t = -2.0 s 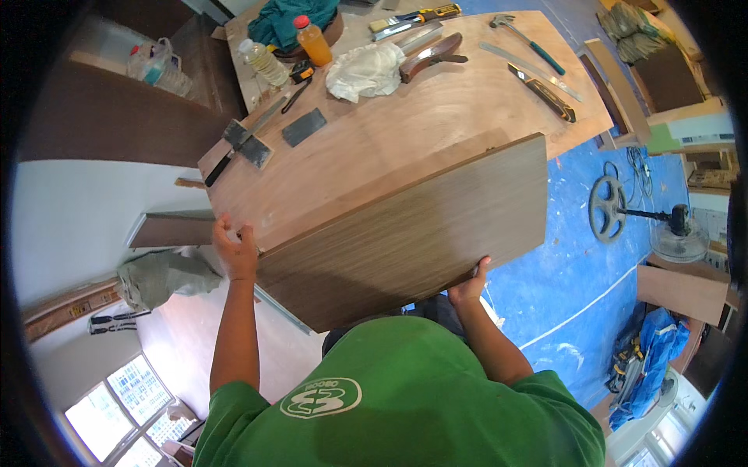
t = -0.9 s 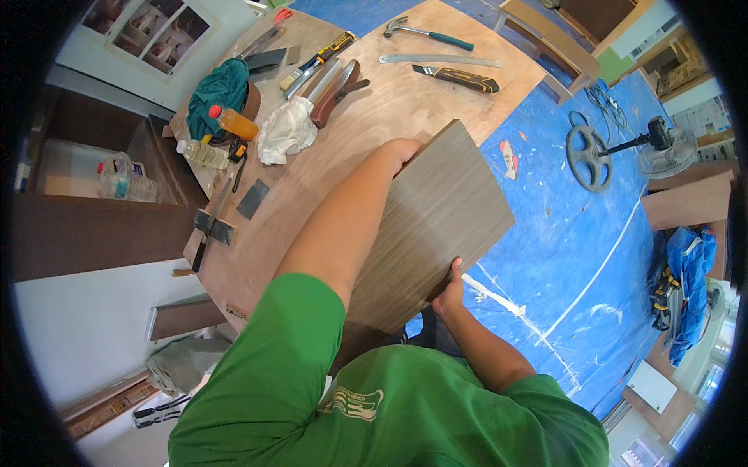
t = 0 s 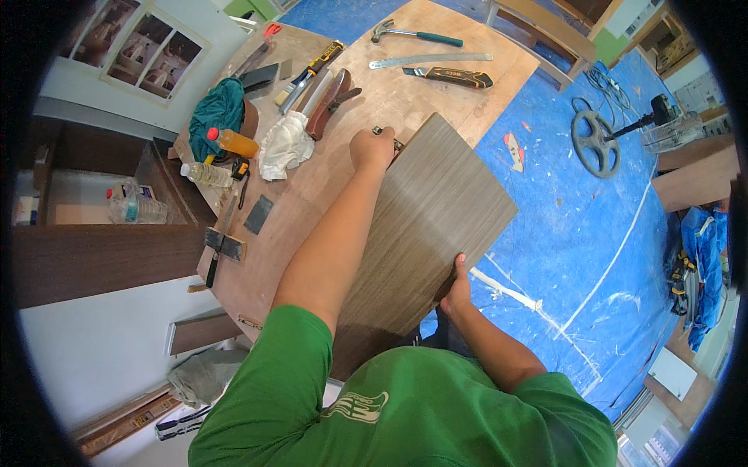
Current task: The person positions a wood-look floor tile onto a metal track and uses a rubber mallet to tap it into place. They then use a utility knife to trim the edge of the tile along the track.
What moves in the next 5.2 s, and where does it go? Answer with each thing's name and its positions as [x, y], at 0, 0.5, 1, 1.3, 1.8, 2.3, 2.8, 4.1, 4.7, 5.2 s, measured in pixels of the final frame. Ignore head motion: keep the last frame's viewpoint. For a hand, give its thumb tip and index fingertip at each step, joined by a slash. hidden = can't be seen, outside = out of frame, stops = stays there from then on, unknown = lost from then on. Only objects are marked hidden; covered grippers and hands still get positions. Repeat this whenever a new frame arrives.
wood-look panel with metal edge strip: [415, 243] [406, 242] [400, 257] [400, 253] [377, 238] [375, 220] [370, 215] [360, 206] [352, 205] [357, 201]
left hand: [391, 133]/[382, 145] [361, 159]/[339, 147] [287, 380]/[297, 382] [312, 368]/[325, 369] [286, 355]/[298, 358] [286, 341]/[288, 346] [283, 337]/[285, 343] [337, 327]/[302, 316] [339, 335]/[296, 326] [319, 354]/[282, 362]
right hand: [462, 255]/[445, 257] [467, 251]/[447, 254] [471, 243]/[449, 247] [474, 241]/[450, 245] [450, 236]/[435, 243] [439, 217]/[431, 239] [436, 212]/[430, 236] [430, 226]/[441, 244] [496, 283]/[498, 271] [504, 267]/[509, 268]

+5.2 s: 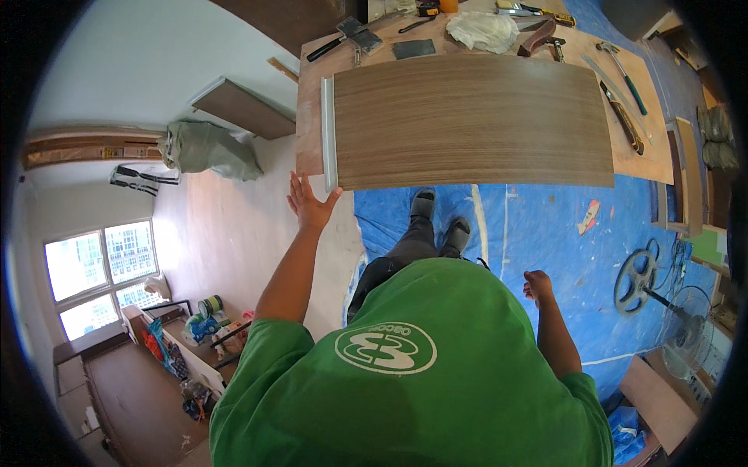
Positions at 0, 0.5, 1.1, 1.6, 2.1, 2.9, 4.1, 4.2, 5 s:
left hand: [341, 191]/[302, 171] [347, 191]/[312, 177] [380, 212]/[371, 179] [395, 220]/[387, 185] unknown

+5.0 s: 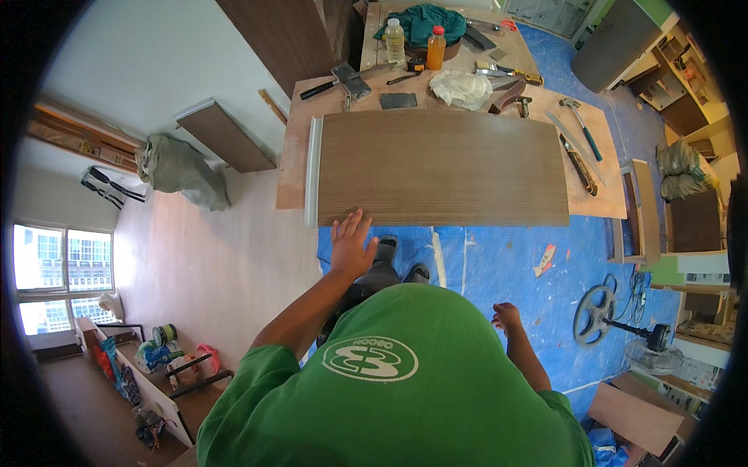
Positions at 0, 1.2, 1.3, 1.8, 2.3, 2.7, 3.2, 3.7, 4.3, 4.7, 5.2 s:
metal file with black handle: [341, 81] [354, 81] [353, 80] [347, 85] [418, 243] [414, 337] [350, 316] [299, 292] [322, 263] [330, 249] [318, 261]
left hand: [374, 240]/[369, 220] [334, 94]/[330, 84] [330, 94]/[326, 84] [316, 110]/[312, 104] [356, 256]/[360, 241] [355, 343]/[364, 330] [331, 226]/[356, 195] [370, 193]/[395, 165] [381, 181]/[396, 158] stops
right hand: [493, 305]/[493, 308] [478, 338]/[477, 343] [468, 350]/[466, 354] [444, 361]/[441, 366] [396, 320]/[408, 303] [405, 336]/[408, 320] [349, 316]/[346, 314] [296, 294]/[297, 297] [319, 265]/[319, 268] [329, 249]/[328, 254] [317, 263]/[312, 269]

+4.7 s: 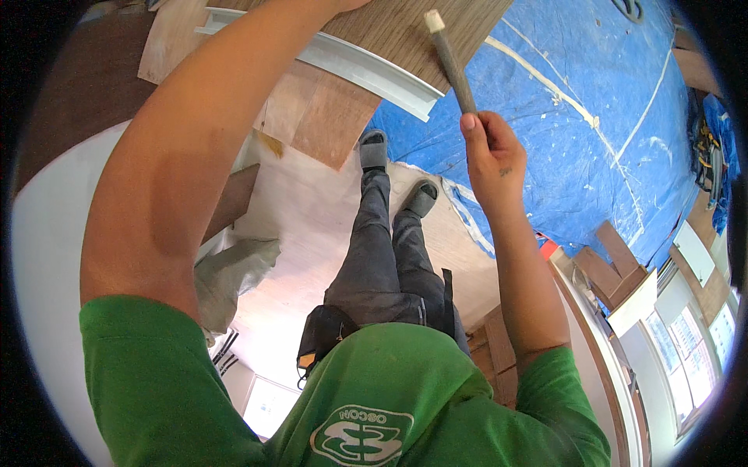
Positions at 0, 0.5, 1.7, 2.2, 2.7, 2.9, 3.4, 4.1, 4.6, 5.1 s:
metal file with black handle: [470, 114] [477, 150] [483, 106] [480, 151] [495, 102] [479, 142] [473, 129] [490, 114] [479, 113] [464, 106]
right hand: [466, 118]/[464, 128] [475, 155]/[471, 171] [477, 110]/[473, 133] [477, 154]/[477, 171] [486, 111]/[485, 133] [478, 144]/[479, 162] [469, 132]/[472, 149] [473, 103]/[471, 131] [445, 103]/[464, 119] [424, 87]/[449, 104]

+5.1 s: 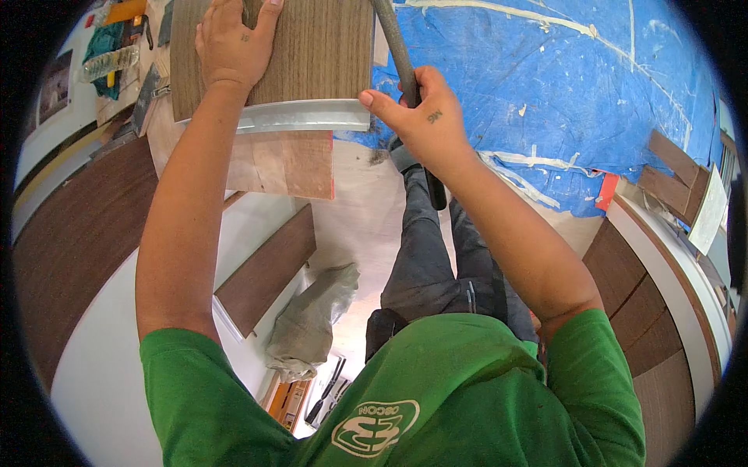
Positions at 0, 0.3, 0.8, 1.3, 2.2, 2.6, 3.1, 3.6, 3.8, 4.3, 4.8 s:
metal file with black handle: [411, 91] [413, 89] [432, 121] [436, 130] [437, 117] [439, 126] [439, 125] [417, 102] [416, 90] [422, 116] [419, 119]
right hand: [361, 97]/[402, 95] [367, 100]/[404, 92] [424, 122]/[435, 137] [432, 134]/[445, 143] [431, 122]/[447, 132] [431, 126]/[447, 137] [432, 121]/[447, 135] [412, 104]/[433, 119] [410, 96]/[432, 112] [414, 108]/[434, 124] [411, 111]/[433, 128]

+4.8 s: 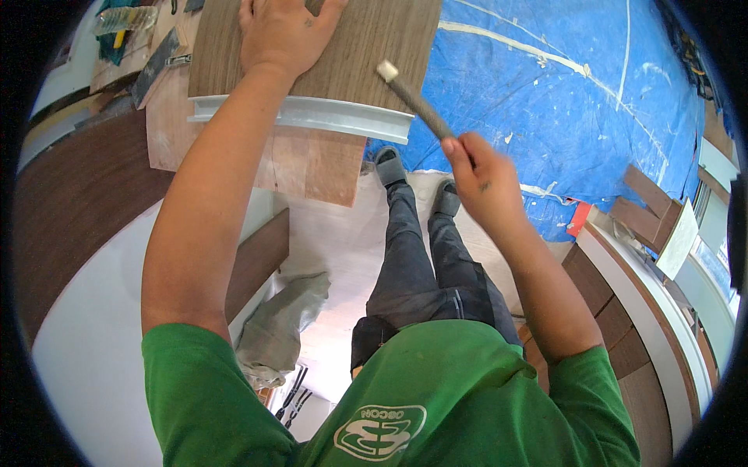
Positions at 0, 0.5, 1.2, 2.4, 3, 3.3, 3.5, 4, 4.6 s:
metal file with black handle: [449, 140] [513, 139] [455, 164] [446, 81] [443, 146] [442, 107] [450, 116] [442, 87] [448, 117]
left hand: outside [397, 63]/outside outside outside unknown
right hand: [445, 132]/[457, 150] [509, 132]/[501, 139] [465, 195]/[456, 148] [444, 114]/[433, 59] [449, 165]/[439, 112] [449, 140]/[440, 90] [449, 139]/[440, 93] [451, 120]/[438, 69] [454, 151]/[442, 99]

